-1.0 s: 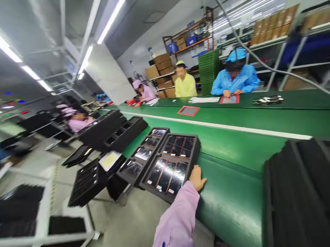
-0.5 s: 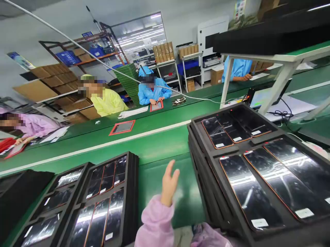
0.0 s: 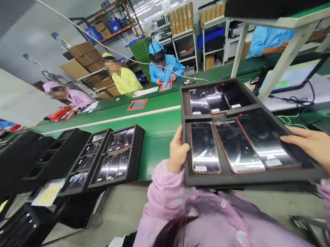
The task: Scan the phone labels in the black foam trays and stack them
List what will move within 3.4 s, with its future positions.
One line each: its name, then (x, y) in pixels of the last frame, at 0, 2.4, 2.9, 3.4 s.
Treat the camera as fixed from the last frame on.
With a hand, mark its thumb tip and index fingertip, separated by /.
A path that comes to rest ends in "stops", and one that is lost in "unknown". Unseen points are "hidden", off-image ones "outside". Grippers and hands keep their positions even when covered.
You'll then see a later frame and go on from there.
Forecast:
handheld barcode scanner: hidden (267, 133) (241, 131) (238, 132)
black foam tray of phones: (235, 130) (223, 145) (219, 142) (214, 141)
left hand: (187, 147)/(182, 124) (191, 155)/(185, 137) unknown
right hand: (279, 137)/(275, 136) (247, 118)/(249, 110) (228, 119)/(230, 113) (227, 122)/(227, 113)

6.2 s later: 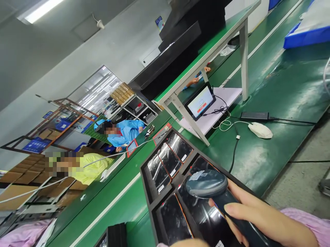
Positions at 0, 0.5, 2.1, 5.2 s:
handheld barcode scanner: (224, 202) (208, 207) (175, 235) hidden
black foam tray of phones: (180, 185) (180, 185) (197, 182) (178, 215)
right hand: (221, 206)/(205, 178) (191, 210)/(192, 188) (154, 218)/(161, 207) unknown

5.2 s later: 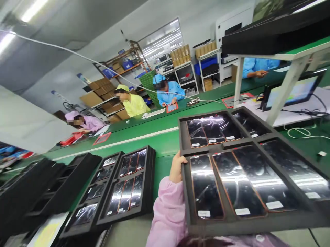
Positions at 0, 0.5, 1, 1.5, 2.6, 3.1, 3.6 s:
handheld barcode scanner: hidden hidden (251, 163) (254, 154) (293, 147) (327, 172) outside
black foam tray of phones: (235, 161) (173, 176) (174, 173) (176, 171) stops
left hand: (185, 160)/(187, 152) (151, 181)/(151, 173) unknown

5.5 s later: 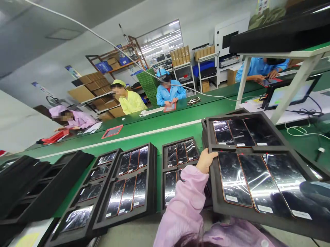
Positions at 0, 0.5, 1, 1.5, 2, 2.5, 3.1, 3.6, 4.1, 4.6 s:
handheld barcode scanner: hidden hidden (252, 158) (245, 150) (263, 144) (280, 139) (293, 141) (297, 139) (299, 139) (297, 142)
black foam tray of phones: (253, 161) (176, 166) (181, 173) (178, 169) stops
left hand: (218, 157)/(217, 151) (157, 166)/(155, 163) (161, 171)/(163, 168) (205, 166)/(200, 157) (227, 170)/(214, 155) (226, 170)/(215, 154) (224, 167)/(211, 154) stops

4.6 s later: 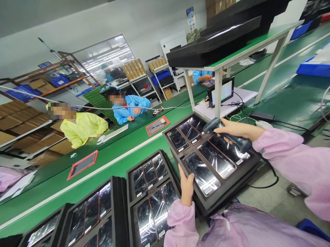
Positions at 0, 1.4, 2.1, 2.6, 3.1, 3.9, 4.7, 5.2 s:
handheld barcode scanner: (228, 134) (267, 190) (253, 213) (242, 189) (234, 171) (204, 155) (218, 145) (219, 140)
black foam tray of phones: (204, 151) (204, 151) (206, 150) (188, 166) (150, 202) (147, 198) stops
left hand: (190, 174)/(179, 163) (192, 174)/(181, 163) (191, 167)/(180, 161) (165, 177)/(166, 171) (127, 208)/(127, 214) (196, 176)/(185, 167) (193, 178)/(183, 168) (193, 177)/(183, 167)
right hand: (215, 132)/(214, 127) (249, 189)/(248, 165) (227, 206)/(230, 180) unknown

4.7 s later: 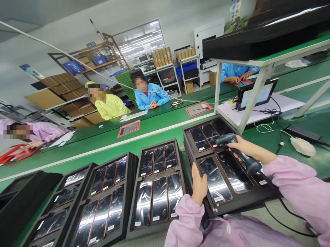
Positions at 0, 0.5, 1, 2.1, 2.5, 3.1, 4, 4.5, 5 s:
handheld barcode scanner: (240, 152) (243, 147) (254, 147) (319, 213) (290, 221) (283, 235) hidden hidden hidden
black foam tray of phones: (222, 156) (222, 156) (222, 156) (222, 156) (222, 156) (222, 156) (186, 170) (162, 178) (153, 185)
right hand: (226, 144)/(227, 139) (230, 140)/(231, 135) (240, 141)/(239, 134) (299, 203)/(294, 181) (270, 206)/(268, 186) (259, 221)/(257, 197) unknown

